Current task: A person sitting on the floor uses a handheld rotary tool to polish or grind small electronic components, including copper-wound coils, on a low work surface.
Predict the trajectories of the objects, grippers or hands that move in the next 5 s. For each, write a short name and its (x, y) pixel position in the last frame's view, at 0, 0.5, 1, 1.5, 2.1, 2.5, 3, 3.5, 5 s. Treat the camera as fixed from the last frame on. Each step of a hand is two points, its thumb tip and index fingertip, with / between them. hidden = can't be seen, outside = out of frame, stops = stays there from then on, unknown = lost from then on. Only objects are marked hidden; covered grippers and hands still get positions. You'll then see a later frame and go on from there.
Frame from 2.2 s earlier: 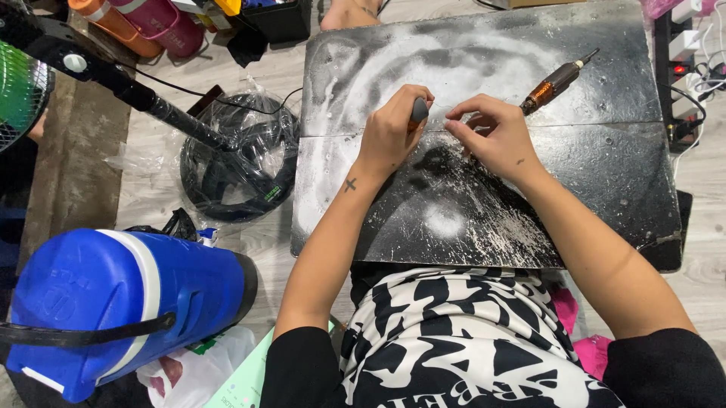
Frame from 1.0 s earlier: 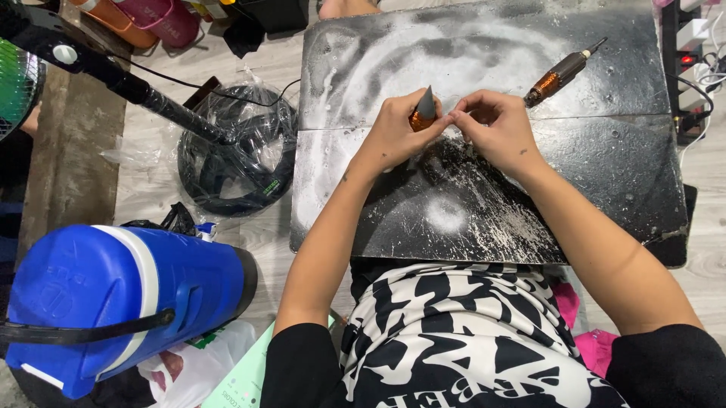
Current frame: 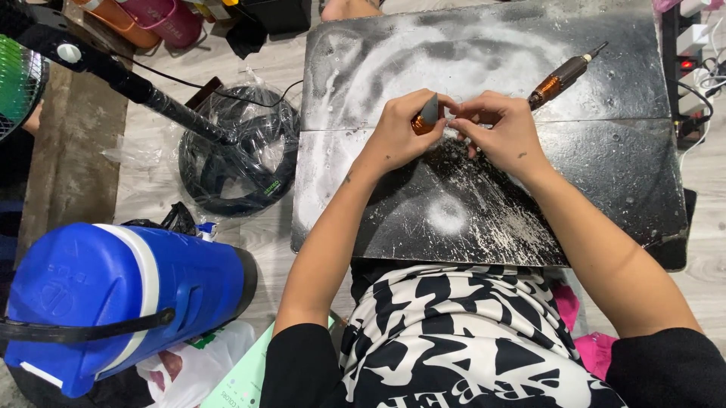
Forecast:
gray tube wound with copper wire: (425, 120) (424, 124) (431, 129) (435, 132) (432, 127) (434, 127) (432, 123) (428, 121) (433, 129)
left hand: (441, 120)/(454, 104) (438, 125)/(453, 111) (441, 130)/(446, 124) (435, 132)/(444, 125) (431, 125)/(439, 119) (433, 124)/(442, 118) (434, 119)/(445, 111) (431, 115)/(446, 102) (431, 123)/(446, 114)
right hand: (456, 122)/(453, 109) (452, 130)/(457, 120) (461, 117)/(461, 108) (466, 116)/(461, 108) (464, 122)/(463, 106) (457, 126)/(455, 105) (458, 122)/(457, 106) (467, 112)/(464, 102) (465, 110)/(463, 108)

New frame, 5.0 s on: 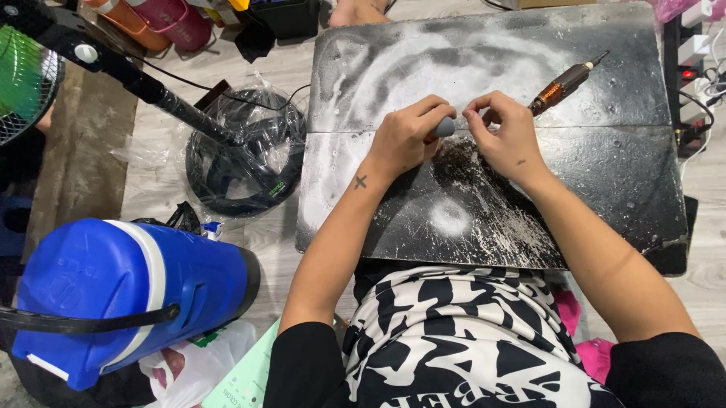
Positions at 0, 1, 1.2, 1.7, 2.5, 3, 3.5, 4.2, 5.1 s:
right hand: (470, 113)/(468, 112) (469, 116)/(469, 118) (469, 116)/(470, 118) (471, 116)/(467, 117) (467, 118)/(463, 118) (487, 149)/(496, 117) (697, 281)/(701, 258) (670, 287)/(690, 256) (571, 195)/(551, 172)

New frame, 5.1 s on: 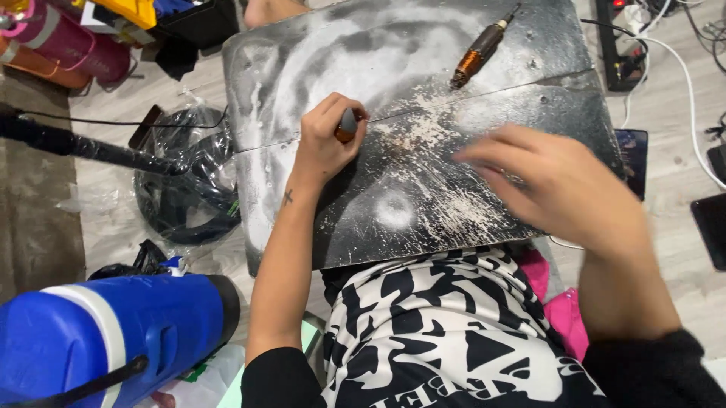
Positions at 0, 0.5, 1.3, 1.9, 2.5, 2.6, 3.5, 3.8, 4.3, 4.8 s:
gray tube wound with copper wire: (345, 128) (338, 123) (337, 125) (341, 114) (361, 121) (356, 119) (342, 123) (337, 126) (323, 117) (308, 110)
left hand: (364, 123)/(365, 116) (361, 120)/(357, 107) (362, 112)/(358, 106) (355, 105)/(358, 97) (379, 108)/(380, 103) (375, 104)/(375, 99) (362, 111)/(362, 99) (354, 110)/(353, 104) (341, 101)/(339, 96) (324, 93)/(324, 89)
right hand: (485, 176)/(460, 157) (369, 110)/(371, 105) (385, 90)/(378, 89) (691, 235)/(724, 231) (688, 192)/(690, 191) (714, 186)/(693, 197) (386, 97)/(367, 72) (377, 88)/(363, 74) (387, 81)/(386, 85) (392, 72)/(388, 65)

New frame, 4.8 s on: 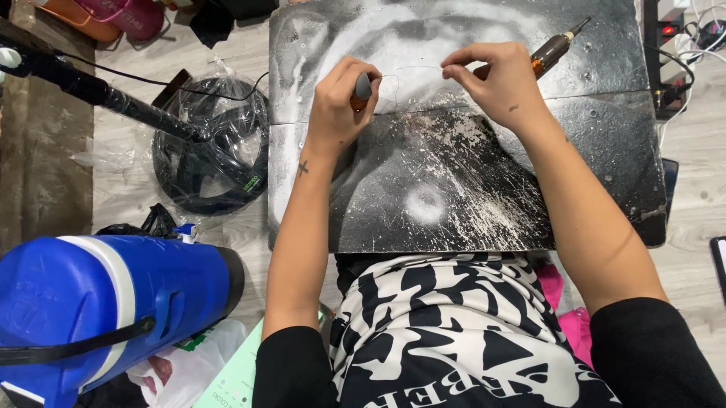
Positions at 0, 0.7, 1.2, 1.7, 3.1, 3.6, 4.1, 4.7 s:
gray tube wound with copper wire: (360, 96) (377, 108) (362, 96) (344, 98) (134, 113) (135, 117) (289, 87) (346, 88)
left hand: (378, 82)/(379, 77) (406, 101)/(400, 102) (400, 93)/(397, 93) (372, 74)/(372, 71) (129, 85)/(129, 87) (143, 82)/(141, 82) (328, 75)/(322, 73) (373, 62)/(372, 53)
right hand: (447, 71)/(444, 64) (427, 93)/(424, 81) (437, 88)/(436, 85) (430, 91)/(425, 91) unknown

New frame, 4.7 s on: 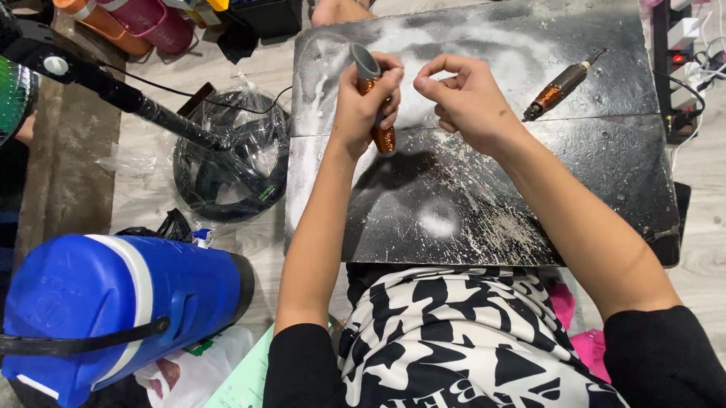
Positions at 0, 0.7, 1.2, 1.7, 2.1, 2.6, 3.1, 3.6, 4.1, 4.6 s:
gray tube wound with copper wire: (374, 100) (398, 111) (424, 119) (441, 106) (418, 73) (406, 87) (409, 101) (414, 99) (426, 93) (424, 90)
left hand: (401, 77)/(400, 69) (401, 77)/(414, 66) (410, 100)/(424, 79) (412, 97)/(417, 70) (407, 80)/(396, 51) (410, 77)/(412, 45) (420, 99)/(422, 65) (434, 104)/(424, 69) (434, 100)/(431, 66) (438, 101)/(436, 68)
right hand: (418, 83)/(420, 88) (445, 79)/(446, 77) (446, 81)/(448, 80) (428, 101)/(423, 105) (417, 124)/(406, 128) (446, 92)/(437, 91) (447, 91)/(441, 86) (446, 92)/(443, 83) (447, 92)/(444, 81) (441, 100)/(441, 92)

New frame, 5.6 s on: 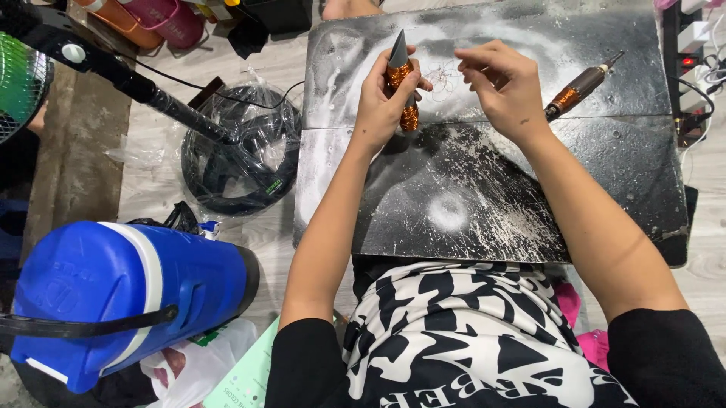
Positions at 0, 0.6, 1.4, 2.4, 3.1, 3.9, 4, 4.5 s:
gray tube wound with copper wire: (402, 85) (409, 89) (408, 89) (416, 93) (405, 91) (403, 103) (401, 100) (393, 96)
left hand: (418, 76)/(415, 49) (431, 82)/(427, 55) (427, 80)/(427, 53) (437, 96)/(439, 71) (425, 88)/(427, 66) (434, 103)/(426, 91) (431, 101)/(423, 87) (422, 84)/(414, 74)
right hand: (463, 73)/(453, 54) (438, 100)/(436, 99) (447, 115)/(435, 112) (455, 83)/(467, 72) (456, 93)/(466, 48) (492, 49)/(491, 39) (498, 44)/(499, 36) (492, 49)/(497, 34)

